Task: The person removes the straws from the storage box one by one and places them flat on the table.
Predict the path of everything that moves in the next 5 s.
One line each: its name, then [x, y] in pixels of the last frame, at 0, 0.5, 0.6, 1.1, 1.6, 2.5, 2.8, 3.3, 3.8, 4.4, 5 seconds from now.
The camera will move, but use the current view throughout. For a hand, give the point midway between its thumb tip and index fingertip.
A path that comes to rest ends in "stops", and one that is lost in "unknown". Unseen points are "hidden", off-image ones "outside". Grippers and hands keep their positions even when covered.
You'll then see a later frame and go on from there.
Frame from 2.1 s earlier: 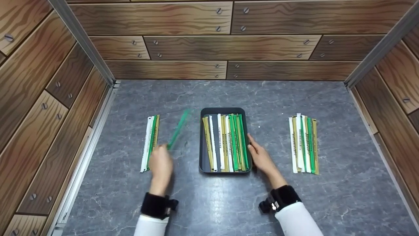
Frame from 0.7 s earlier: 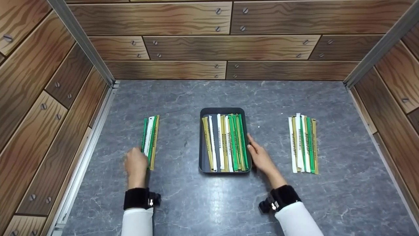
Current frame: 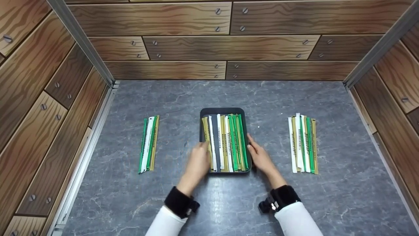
white wrapped straw: [213, 143] [213, 143] [213, 143] [212, 142] [214, 140] [204, 131] [184, 134] [156, 141] [156, 145] stops
left hand: [214, 148] [220, 156] [221, 155] [222, 155] [221, 155] [211, 146] [191, 146] [163, 152] [162, 154] [174, 152] [222, 154]

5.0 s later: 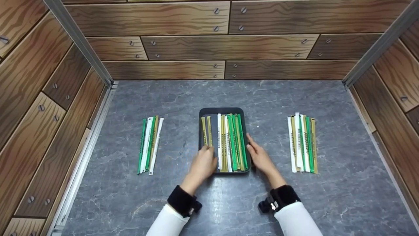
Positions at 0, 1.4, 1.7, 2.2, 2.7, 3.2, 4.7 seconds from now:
gold wrapped straw: [211, 143] [212, 143] [214, 135] [199, 130] [158, 134] [138, 145] [140, 147]
left hand: [222, 154] [219, 157] [219, 152] [202, 150] [164, 153] [144, 161] [191, 147]

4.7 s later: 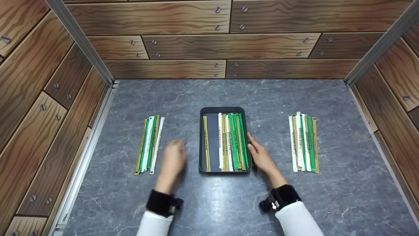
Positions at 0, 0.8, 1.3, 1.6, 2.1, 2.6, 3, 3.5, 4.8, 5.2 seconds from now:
white wrapped straw: [221, 140] [219, 141] [218, 141] [218, 141] [221, 135] [200, 126] [173, 132] [156, 142] stops
left hand: [192, 146] [225, 158] [222, 156] [222, 157] [223, 152] [204, 144] [179, 149] [161, 156] [207, 150] [223, 153]

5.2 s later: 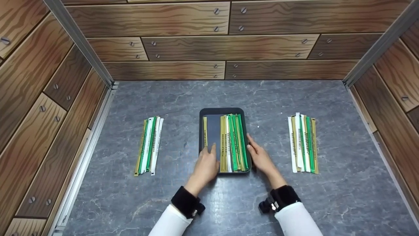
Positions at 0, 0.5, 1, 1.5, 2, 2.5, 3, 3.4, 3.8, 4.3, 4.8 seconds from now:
gold wrapped straw: [206, 144] [213, 143] [214, 144] [215, 143] [217, 138] [202, 131] [183, 133] [169, 142] [162, 146] stops
left hand: [222, 154] [223, 159] [220, 156] [219, 157] [219, 151] [207, 145] [190, 147] [175, 153] [167, 155] [172, 154] [204, 140]

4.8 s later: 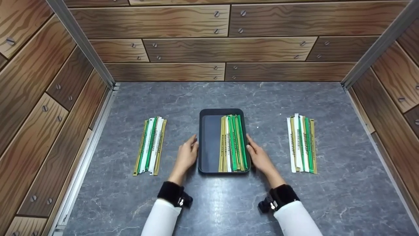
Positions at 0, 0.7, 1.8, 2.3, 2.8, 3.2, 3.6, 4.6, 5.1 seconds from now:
gold wrapped straw: [240, 144] [240, 144] [234, 140] [236, 139] [270, 134] [298, 141] [302, 146] stops
right hand: [252, 142] [251, 142] [240, 150] [243, 145] [277, 144] [300, 148] [306, 152] [251, 150] [240, 150]

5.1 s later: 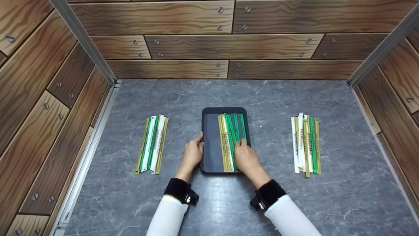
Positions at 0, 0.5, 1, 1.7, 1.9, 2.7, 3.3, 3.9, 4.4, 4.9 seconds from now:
green wrapped straw: [238, 140] [238, 139] [256, 138] [309, 140] [313, 141] [311, 144] stops
green wrapped straw: [245, 138] [245, 138] [245, 138] [245, 138] [245, 138] [245, 138] [245, 138] [242, 140] [237, 140] [235, 141]
right hand: [242, 149] [244, 149] [262, 152] [315, 153] [318, 155] [313, 149] [247, 147] [244, 149] stops

